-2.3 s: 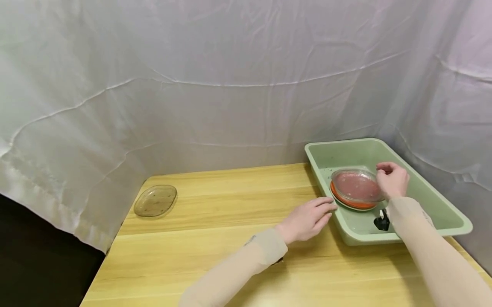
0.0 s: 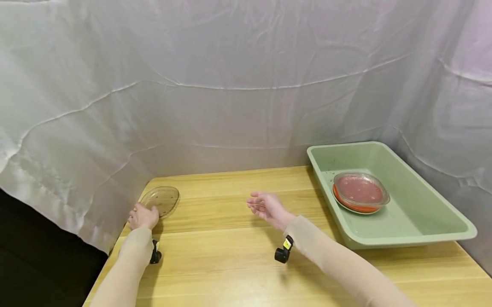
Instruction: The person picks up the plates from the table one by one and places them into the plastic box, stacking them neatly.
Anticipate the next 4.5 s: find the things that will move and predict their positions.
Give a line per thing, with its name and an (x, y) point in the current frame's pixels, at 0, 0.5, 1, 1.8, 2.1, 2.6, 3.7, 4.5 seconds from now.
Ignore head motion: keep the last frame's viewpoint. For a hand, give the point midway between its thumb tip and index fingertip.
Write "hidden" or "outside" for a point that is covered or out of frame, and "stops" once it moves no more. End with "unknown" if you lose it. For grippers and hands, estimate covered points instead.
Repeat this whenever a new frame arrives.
brown translucent plate: (160, 201) (160, 202) (166, 202) (182, 208) (185, 209) stops
left hand: (147, 207) (149, 209) (152, 209) (166, 205) (168, 203) (170, 207) (168, 204) (173, 203)
right hand: (254, 198) (252, 201) (251, 203) (250, 205) (249, 205) stops

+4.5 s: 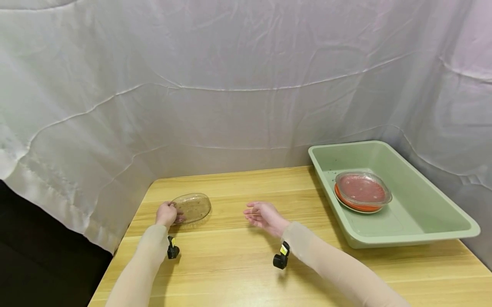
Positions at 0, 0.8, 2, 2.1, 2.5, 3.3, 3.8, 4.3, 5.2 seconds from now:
brown translucent plate: (190, 208) (210, 198) (256, 198) (258, 199) (263, 202) (268, 205) (269, 203) (271, 198) hidden
left hand: (176, 204) (197, 194) (241, 188) (243, 189) (249, 191) (254, 193) (251, 190) (245, 183) unknown
right hand: (250, 209) (263, 203) (282, 193) (282, 192) (279, 191) (278, 198) (280, 197) (282, 192) unknown

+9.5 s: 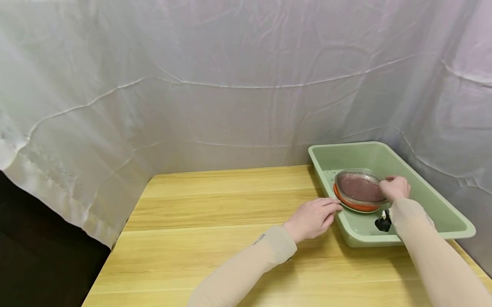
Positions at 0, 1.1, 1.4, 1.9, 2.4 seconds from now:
left hand: (339, 210) (339, 211) (339, 211) (334, 207) (301, 196)
right hand: (387, 180) (386, 184) (386, 184) (385, 181) (369, 159)

